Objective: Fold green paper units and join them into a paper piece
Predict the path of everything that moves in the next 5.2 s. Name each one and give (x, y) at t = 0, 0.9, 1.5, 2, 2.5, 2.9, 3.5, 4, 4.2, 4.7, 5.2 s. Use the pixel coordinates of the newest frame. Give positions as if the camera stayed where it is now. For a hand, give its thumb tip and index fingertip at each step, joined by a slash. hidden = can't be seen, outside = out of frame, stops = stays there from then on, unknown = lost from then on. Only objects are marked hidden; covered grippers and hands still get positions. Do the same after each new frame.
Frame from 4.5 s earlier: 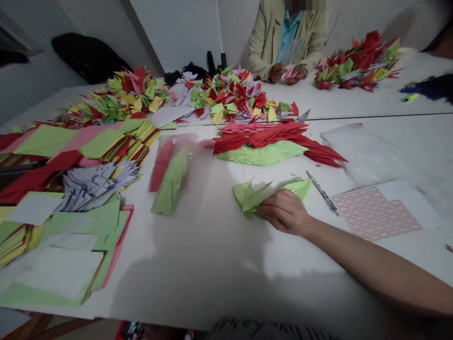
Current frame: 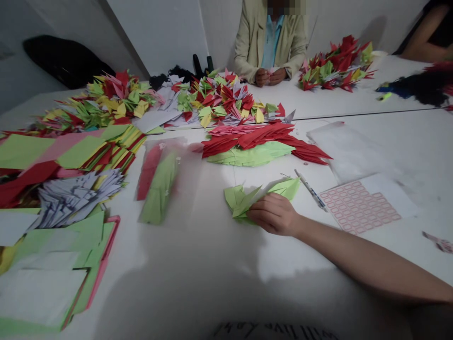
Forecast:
green folded paper piece: (249, 201) (250, 205) (245, 208) (248, 210) (249, 208) (248, 207) (251, 208) (252, 198) (254, 192) (252, 193) (252, 200)
right hand: (254, 218)/(248, 215) (259, 215)/(252, 215) (250, 226)/(242, 217) (257, 212)/(248, 211) (255, 208)/(248, 207) (256, 207)/(250, 205) (251, 214)/(248, 210) (262, 198)/(257, 197) (260, 198)/(258, 184) (257, 197)/(255, 193) (258, 200)/(251, 199)

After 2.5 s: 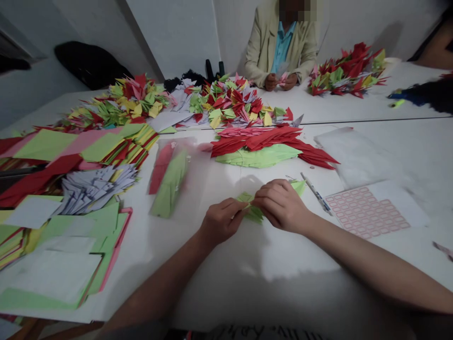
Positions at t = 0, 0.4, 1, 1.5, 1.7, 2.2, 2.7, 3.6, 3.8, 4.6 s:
green folded paper piece: (255, 205) (253, 204) (256, 205) (258, 196) (260, 190) (258, 191) (258, 198) (254, 181) (255, 178) (251, 179)
left hand: (245, 211)/(248, 207) (245, 208)/(245, 206) (248, 208)/(250, 209) (246, 204)/(244, 206) (244, 199)/(241, 197) (248, 200)/(249, 194) (249, 203)/(253, 198) (243, 183)/(243, 189) (245, 188)/(243, 176) (239, 187)/(242, 181)
right hand: (261, 205)/(254, 204) (261, 205)/(256, 202) (256, 211)/(254, 207) (268, 196)/(263, 195) (266, 196)/(265, 182) (263, 195)/(261, 192) (263, 198)/(257, 197) (268, 177)/(267, 174) (271, 174)/(269, 176) (263, 186)/(261, 195)

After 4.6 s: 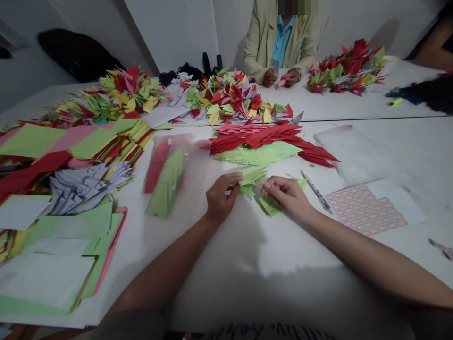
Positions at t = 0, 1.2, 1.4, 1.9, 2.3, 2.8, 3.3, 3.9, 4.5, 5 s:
green folded paper piece: (251, 178) (260, 182) (262, 186) (262, 188) (256, 187) (257, 190) (260, 196) (259, 189) (260, 196) (260, 196)
left hand: (239, 186)/(242, 179) (240, 188)/(239, 181) (246, 192)/(245, 184) (247, 192)/(248, 185) (243, 191)/(245, 185) (247, 195)/(253, 190) (252, 200)/(257, 196) (250, 194)/(251, 191) (252, 198)/(253, 201) (255, 199)/(254, 200)
right hand: (265, 185)/(262, 194) (266, 189)/(265, 173) (267, 187)/(266, 185) (271, 189)/(269, 184) (270, 188)/(265, 183) (267, 193)/(262, 190) (264, 198)/(261, 195) (266, 197)/(263, 189) (260, 202)/(257, 196) (263, 199)/(259, 197)

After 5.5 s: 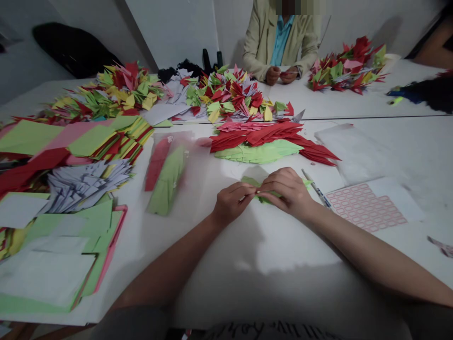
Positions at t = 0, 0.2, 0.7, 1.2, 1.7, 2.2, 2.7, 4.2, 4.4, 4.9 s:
green folded paper piece: (260, 193) (260, 193) (260, 189) (260, 192) (261, 191) (261, 182) (259, 191) (261, 189) (261, 191) (262, 179)
left hand: (253, 194)/(257, 194) (253, 195)/(256, 196) (252, 193)/(255, 188) (252, 197)/(258, 196) (253, 196)/(257, 195) (247, 190)/(248, 187) (249, 192)/(252, 190) (251, 193)/(255, 190) (252, 196)/(258, 192) (245, 188)/(249, 183)
right hand: (262, 197)/(260, 192) (264, 198)/(258, 195) (266, 191)/(262, 188) (268, 192)/(260, 191) (266, 194)/(261, 192) (271, 186)/(270, 179) (267, 191)/(264, 185) (266, 191)/(265, 188) (266, 193)/(264, 192) (276, 183)/(275, 179)

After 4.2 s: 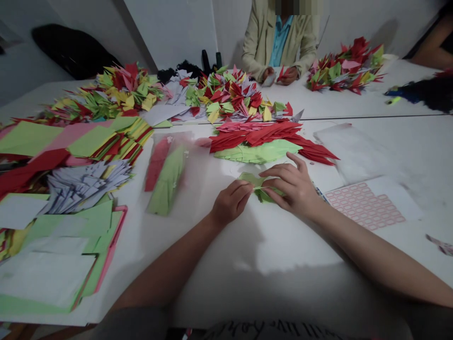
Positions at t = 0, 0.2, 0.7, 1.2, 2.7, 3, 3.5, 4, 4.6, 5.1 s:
green folded paper piece: (260, 188) (260, 190) (261, 179) (262, 187) (261, 192) (263, 188) (263, 201) (267, 190) (259, 179) (261, 179)
left hand: (250, 193)/(255, 189) (251, 196)/(258, 192) (244, 187)/(249, 183) (255, 192)/(257, 182) (251, 188)/(250, 191) (250, 190)/(253, 180) (256, 199)/(258, 194) (250, 192)/(250, 194) (255, 190)/(249, 194) (249, 189)/(247, 189)
right hand: (265, 190)/(265, 188) (265, 193)/(263, 191) (276, 182)/(274, 178) (274, 184)/(270, 181) (282, 180)/(280, 175) (266, 187)/(268, 188) (263, 200)/(262, 199) (274, 182)/(271, 178) (262, 188)/(265, 191) (268, 185)/(269, 170)

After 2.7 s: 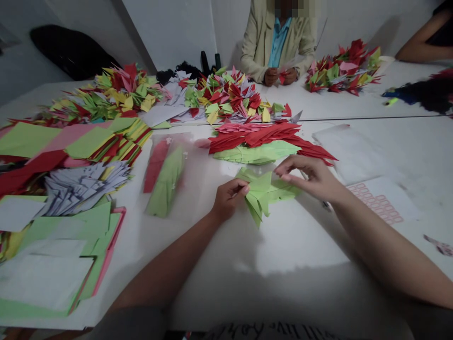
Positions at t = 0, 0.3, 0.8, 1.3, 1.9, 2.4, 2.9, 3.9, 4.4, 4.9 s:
green folded paper piece: (260, 194) (262, 189) (262, 202) (266, 191) (258, 180) (260, 181) (261, 180) (251, 168) (250, 183) (257, 182)
left hand: (250, 189)/(249, 192) (249, 192)/(252, 181) (255, 200)/(257, 195) (249, 194)/(249, 195) (254, 191)/(248, 195) (248, 190)/(246, 190) (249, 192)/(250, 188) (246, 184)/(243, 188) (250, 187)/(248, 187) (254, 189)/(249, 190)
right hand: (281, 181)/(279, 177) (265, 188)/(267, 189) (262, 201)/(261, 200) (273, 184)/(270, 179) (261, 189)/(264, 192) (267, 186)/(268, 171) (267, 188)/(263, 185) (271, 181)/(278, 166) (265, 200)/(255, 198) (262, 184)/(271, 179)

